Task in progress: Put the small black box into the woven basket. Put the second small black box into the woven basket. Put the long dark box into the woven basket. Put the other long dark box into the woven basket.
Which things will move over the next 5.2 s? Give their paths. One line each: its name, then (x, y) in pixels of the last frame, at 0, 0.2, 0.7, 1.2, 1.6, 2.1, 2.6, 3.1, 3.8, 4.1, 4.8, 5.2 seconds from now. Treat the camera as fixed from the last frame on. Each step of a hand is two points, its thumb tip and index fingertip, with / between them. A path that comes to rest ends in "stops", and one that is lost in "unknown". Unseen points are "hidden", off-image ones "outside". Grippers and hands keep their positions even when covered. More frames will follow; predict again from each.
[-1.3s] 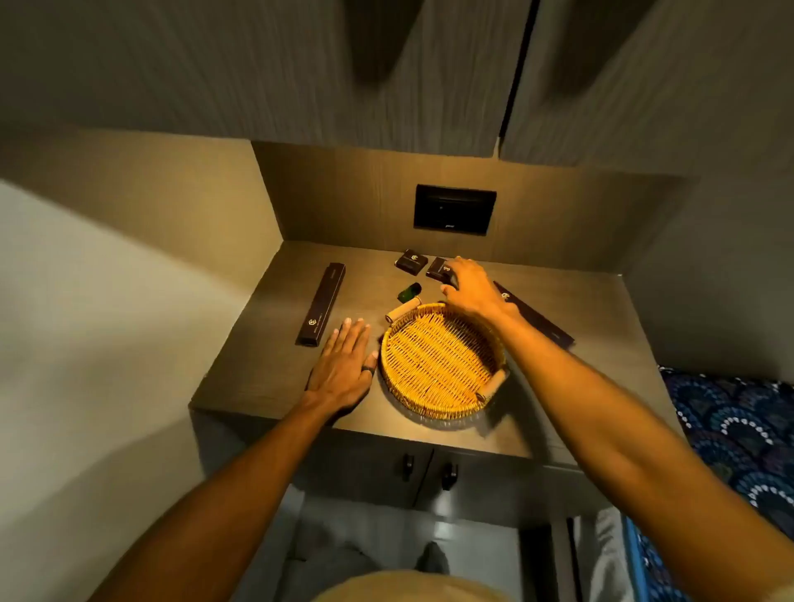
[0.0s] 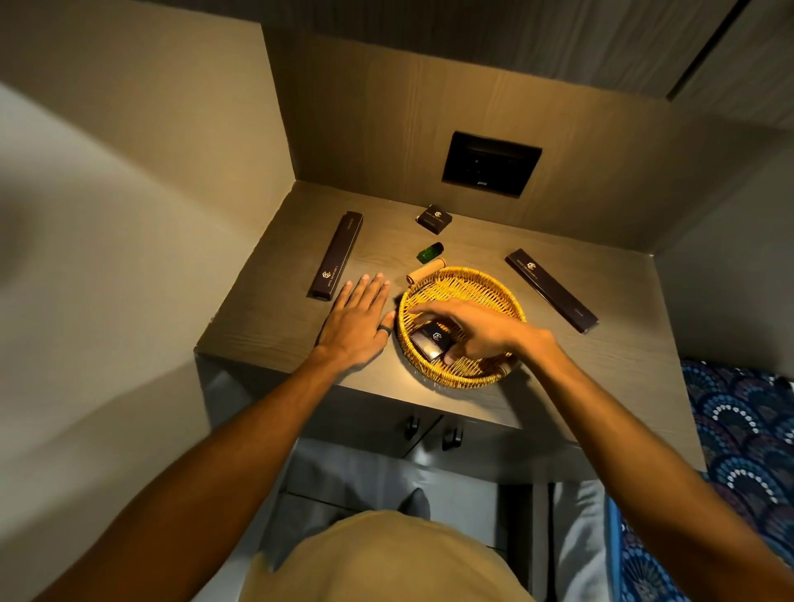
small black box: (434, 220) (434, 220) (437, 222) (460, 250) (461, 322) stops
long dark box: (551, 290) (551, 290) (551, 290) (551, 290) (551, 290) (551, 290) (551, 276) (501, 336) (495, 341) (496, 339) stops
long dark box: (336, 254) (336, 254) (336, 254) (336, 254) (336, 254) (336, 254) (336, 254) (336, 254) (336, 254) (336, 254) (336, 259) (395, 210)
right hand: (450, 356)/(417, 305) (457, 274)/(441, 245) (447, 233)/(429, 209) (471, 281)/(450, 245) (473, 340)/(446, 310) (490, 275)/(481, 245) (550, 289)/(553, 267) (524, 337)/(485, 321) (515, 340)/(478, 326) (518, 326)/(484, 303) (359, 254)/(329, 234) (432, 220)/(412, 189)

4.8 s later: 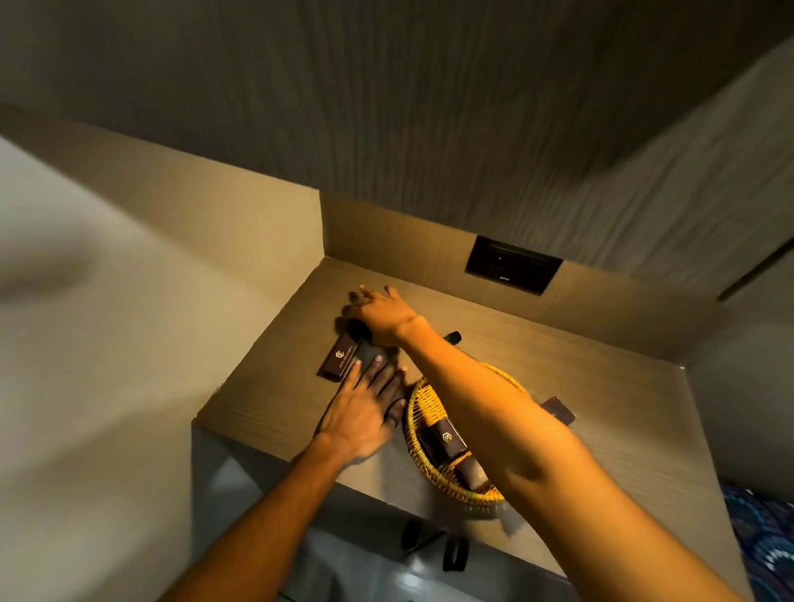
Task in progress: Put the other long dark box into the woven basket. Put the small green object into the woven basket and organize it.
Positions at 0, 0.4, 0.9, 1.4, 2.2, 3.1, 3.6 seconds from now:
long dark box: (351, 338) (415, 300) (465, 383) stops
small green bottle: (452, 339) (452, 339) (452, 339) (452, 339) (509, 331) (499, 402) (499, 402)
left hand: (402, 402)/(400, 366) (396, 403)/(402, 365) (400, 401)/(402, 364) (401, 402)/(403, 364) (399, 399)/(401, 364) (393, 390)/(397, 362) (444, 368)/(451, 334)
right hand: (375, 335)/(348, 312) (451, 314)/(434, 282) (498, 383)/(483, 358) (487, 377)/(480, 335) (510, 345)/(509, 327) (515, 400)/(513, 388) (531, 455)/(561, 423)

